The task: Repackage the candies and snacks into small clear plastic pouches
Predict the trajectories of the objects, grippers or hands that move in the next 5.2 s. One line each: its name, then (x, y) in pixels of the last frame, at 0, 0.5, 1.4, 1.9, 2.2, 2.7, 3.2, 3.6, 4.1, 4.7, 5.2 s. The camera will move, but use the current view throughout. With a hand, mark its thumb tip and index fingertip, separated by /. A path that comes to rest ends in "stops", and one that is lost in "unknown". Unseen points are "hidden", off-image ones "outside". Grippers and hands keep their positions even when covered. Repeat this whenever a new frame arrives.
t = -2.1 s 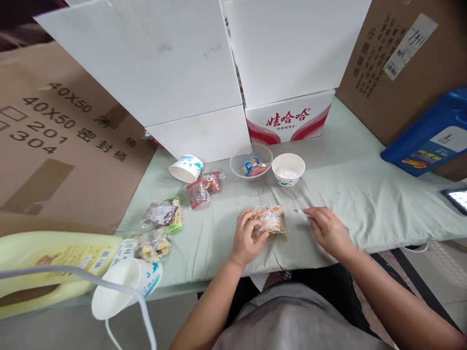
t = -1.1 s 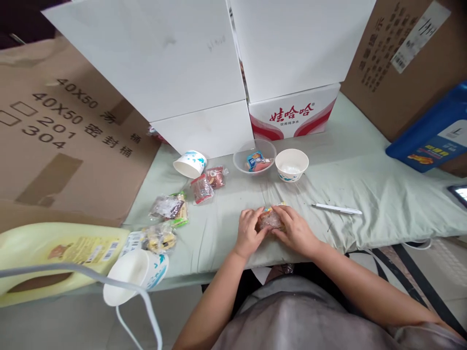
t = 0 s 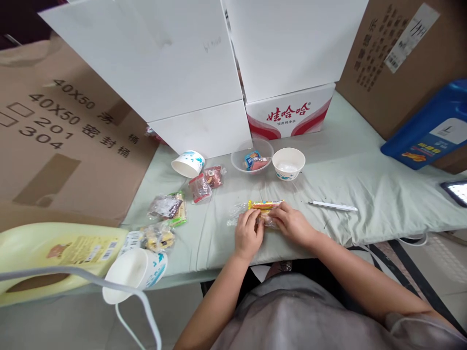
clear plastic wrap sheet: (257, 214) (268, 214) (261, 230) (264, 231) (263, 226) (262, 232) (255, 221) (253, 220) (253, 221) (250, 219) (260, 221)
gold foil snack packet: (267, 219) (270, 218) (275, 219) (276, 212) (271, 214) (255, 225) (234, 177) (243, 156) (240, 161) stops
yellow printed candy bar: (263, 205) (268, 204) (268, 204) (268, 204) (268, 204) (268, 204) (268, 204) (268, 204) (255, 197) (235, 133) (237, 153)
left hand: (261, 220)/(262, 210) (258, 225)/(262, 222) (275, 233)/(282, 223) (276, 224)/(276, 203) (271, 223)/(272, 205) (244, 230)/(254, 210) (243, 187)/(238, 172) (247, 161)/(243, 148) (248, 189)/(250, 183) (234, 141)/(230, 133) (248, 190)/(254, 186)
right hand: (276, 217)/(269, 214) (315, 206)/(308, 203) (290, 245)/(290, 246) (285, 220)/(277, 211) (272, 224)/(276, 198) (270, 230)/(275, 200) (271, 228)/(274, 201) stops

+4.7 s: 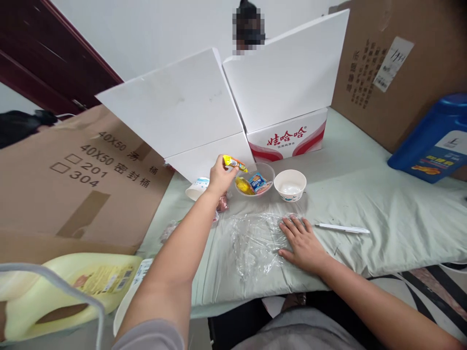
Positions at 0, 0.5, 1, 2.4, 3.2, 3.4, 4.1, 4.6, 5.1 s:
clear plastic wrap sheet: (255, 244) (265, 247) (285, 258) (273, 251) (272, 250) (272, 250) (274, 246) (277, 249) (270, 248)
yellow printed candy bar: (235, 163) (240, 177) stops
left hand: (236, 169)/(232, 162) (251, 214)/(257, 210) (269, 262)/(273, 241) (246, 305)/(252, 283) (239, 245)/(236, 241) (237, 244)/(236, 244) (237, 234)/(236, 233) (273, 259)/(275, 238) (252, 256)/(249, 235)
right hand: (278, 250)/(279, 225) (278, 250)/(280, 224) (301, 229)/(302, 219) (329, 311)/(305, 268) (307, 241)/(305, 230) (307, 238)/(305, 237) (308, 232)/(305, 223) (312, 225)/(311, 216) (290, 262)/(286, 235)

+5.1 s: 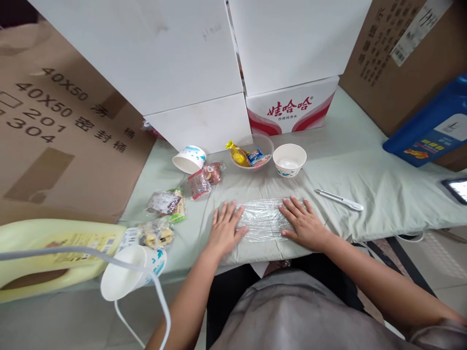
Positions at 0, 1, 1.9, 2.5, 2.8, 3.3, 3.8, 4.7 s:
left hand: (246, 226)/(243, 207) (230, 227)/(233, 228) (272, 234)/(272, 219) (281, 245)/(284, 229) (279, 239)/(282, 231) (260, 225)/(264, 221) (260, 217)/(265, 208) (263, 221)/(262, 203)
right hand: (282, 232)/(280, 208) (307, 208)/(304, 209) (305, 211)/(305, 214) (274, 208)/(270, 207) (257, 208)/(255, 200) (260, 210)/(257, 195) (281, 236)/(274, 228) (269, 227)/(263, 228)

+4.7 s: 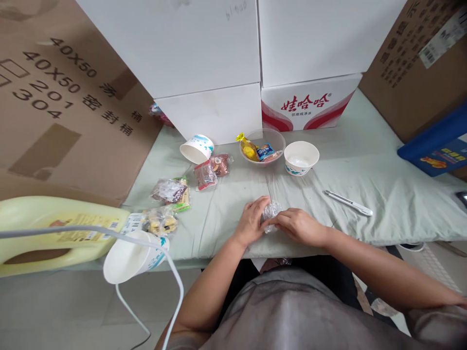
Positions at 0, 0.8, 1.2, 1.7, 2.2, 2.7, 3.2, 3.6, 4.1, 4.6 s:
clear plastic wrap sheet: (270, 216) (270, 206) (297, 162) (300, 161) hidden hidden hidden hidden hidden hidden
white utility knife: (349, 202) (349, 202) (349, 202) (349, 202) (349, 202) (349, 202) (349, 202) (349, 202) (303, 204) (334, 206)
clear plastic wrap sheet: (205, 175) (205, 175) (205, 175) (205, 175) (206, 172) (241, 191) (243, 204) (272, 209) (270, 209) (273, 212)
red, white and dark snack packet: (205, 175) (205, 175) (205, 175) (205, 175) (206, 172) (239, 192) (242, 204) (271, 209) (270, 209) (273, 212)
left hand: (269, 218)/(270, 200) (266, 212)/(267, 205) (261, 210)/(266, 204) (264, 213)/(269, 208) (220, 180)/(208, 167) (224, 189)/(221, 184) (231, 196)/(230, 194) (270, 211)/(263, 194) (272, 215)/(262, 197) (276, 225)/(263, 196)
right hand: (276, 224)/(270, 225) (276, 205)/(272, 202) (299, 167)/(290, 165) (296, 195)/(289, 194) (292, 200)/(286, 201) (292, 201)/(286, 201) (289, 203)/(283, 199) (290, 215)/(283, 207) (300, 209)/(293, 202) (325, 207)/(322, 200)

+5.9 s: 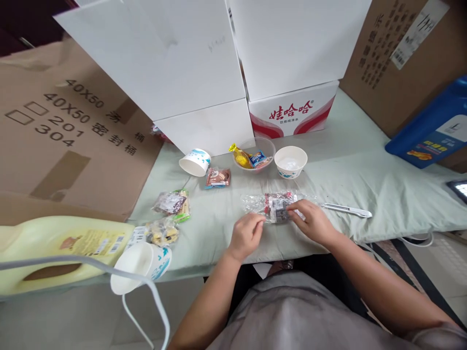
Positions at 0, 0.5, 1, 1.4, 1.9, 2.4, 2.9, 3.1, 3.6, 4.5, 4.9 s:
clear plastic wrap sheet: (270, 207) (273, 211) (279, 214) (277, 217) (271, 219) (272, 219) (269, 218) (275, 220) (275, 221) (277, 209) (279, 207)
red, white and dark snack packet: (279, 207) (281, 207) (285, 208) (282, 216) (245, 163) (257, 154) stops
left hand: (258, 220)/(263, 217) (262, 237)/(266, 239) (286, 218)/(284, 194) (277, 227)/(276, 208) (252, 166)/(234, 161) (260, 165)/(256, 163) (249, 220)/(251, 213) (263, 256)/(266, 240) (248, 235)/(250, 238) (251, 203)/(250, 203) (250, 203)/(251, 203)
right hand: (293, 210)/(288, 208) (298, 210)/(295, 201) (293, 193)/(284, 186) (292, 193)/(285, 190) (289, 194)/(284, 195) (288, 196)/(284, 196) (280, 222)/(279, 207) (287, 248)/(282, 220) (307, 234)/(304, 235) (305, 194)/(303, 189) (307, 189)/(306, 186)

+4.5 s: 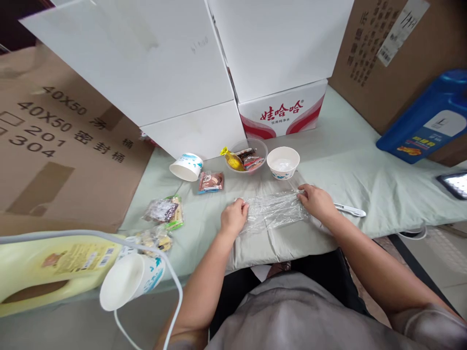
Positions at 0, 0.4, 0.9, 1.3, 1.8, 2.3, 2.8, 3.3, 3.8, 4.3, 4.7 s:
left hand: (246, 206)/(245, 206) (245, 206)/(245, 206) (237, 207)/(235, 204) (230, 203)/(231, 204) (232, 207)/(233, 206) (230, 206)/(230, 204) (261, 221)/(261, 207) (257, 227)/(255, 206) (231, 241)/(238, 240) (227, 214)/(229, 212) (230, 207)/(228, 205)
right hand: (299, 195)/(297, 190) (301, 189)/(300, 187) (300, 195)/(303, 188) (300, 197)/(306, 189) (302, 199)/(301, 195) (300, 202)/(291, 195) (301, 202)/(293, 194) (272, 223)/(269, 203) (303, 227)/(298, 226) (298, 204)/(296, 203) (294, 200)/(296, 200)

